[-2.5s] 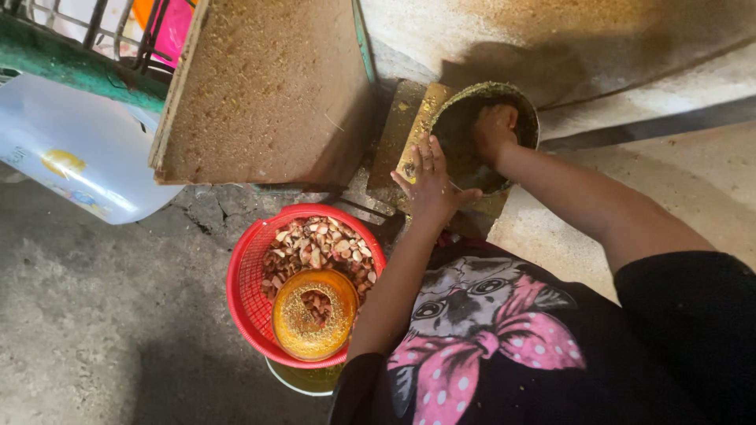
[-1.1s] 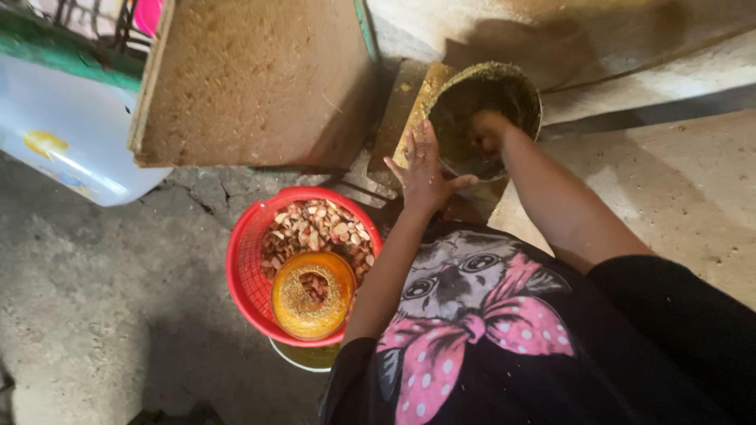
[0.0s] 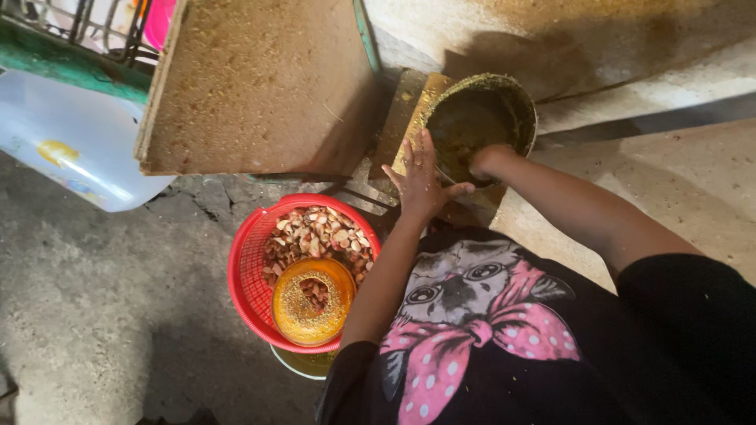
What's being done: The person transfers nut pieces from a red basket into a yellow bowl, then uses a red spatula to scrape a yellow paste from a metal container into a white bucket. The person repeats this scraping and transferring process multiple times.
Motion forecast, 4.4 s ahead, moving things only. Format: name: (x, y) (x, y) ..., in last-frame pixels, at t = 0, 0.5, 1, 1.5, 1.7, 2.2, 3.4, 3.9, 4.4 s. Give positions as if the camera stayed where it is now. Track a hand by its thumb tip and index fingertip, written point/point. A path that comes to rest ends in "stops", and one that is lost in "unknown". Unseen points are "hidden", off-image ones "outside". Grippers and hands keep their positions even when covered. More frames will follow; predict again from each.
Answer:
red spatula: hidden hidden hidden (473, 157) (471, 151) (467, 161) (313, 328) (322, 294) (314, 263)
left hand: (473, 190)/(422, 130) (470, 190)/(424, 131) (477, 188)/(424, 129) (474, 194)/(423, 135) (473, 193)/(421, 134) (477, 194)/(419, 135) (278, 353)/(287, 341) (311, 373)/(314, 365) (307, 328)/(298, 325)
right hand: (470, 172)/(471, 171) (426, 142)/(429, 144) (458, 122)/(468, 129) (467, 127)/(474, 135) (458, 123)/(464, 131) (453, 127)/(458, 134) (338, 341)/(322, 317) (333, 310)/(338, 300) (324, 299)/(317, 279)

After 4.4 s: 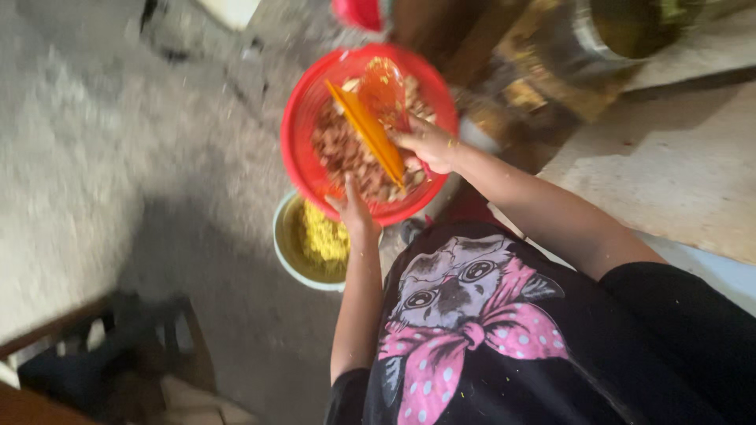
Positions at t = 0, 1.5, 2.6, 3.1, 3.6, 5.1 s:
red spatula: (385, 94) (464, 32) (311, 159) (304, 173) stops
yellow bowl with a hole: (366, 132) outside stops
handful of nut pieces: hidden hidden hidden hidden (323, 141) (448, 65)
left hand: (348, 180)/(329, 183) (497, 53)/(500, 49) (317, 174)/(292, 161) (350, 171)/(366, 166) (305, 154)/(347, 161) (416, 37)/(441, 31)
right hand: (390, 137)/(381, 118) (520, 83)/(513, 54) (488, 98)/(487, 102) (334, 113)/(328, 86) (309, 136)/(313, 108) (436, 65)/(448, 32)

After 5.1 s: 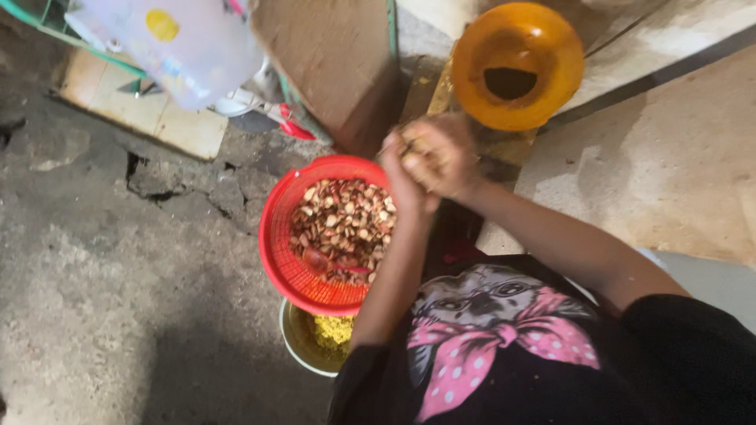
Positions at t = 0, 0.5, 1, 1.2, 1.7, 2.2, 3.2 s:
handful of nut pieces: (419, 153) (535, 64) (527, 73) (522, 74) (516, 81) (507, 91) (499, 88)
left hand: (391, 140)/(409, 131) (511, 47)/(503, 52) (498, 57)/(482, 70) (495, 57)/(494, 61) (489, 65)/(502, 60) (487, 74)/(485, 69) (488, 104)/(467, 62)
right hand: (408, 158)/(411, 134) (528, 65)/(538, 44) (521, 70)/(529, 51) (515, 84)/(528, 52) (501, 96)/(517, 63) (500, 106)/(514, 71) (513, 93)/(517, 74)

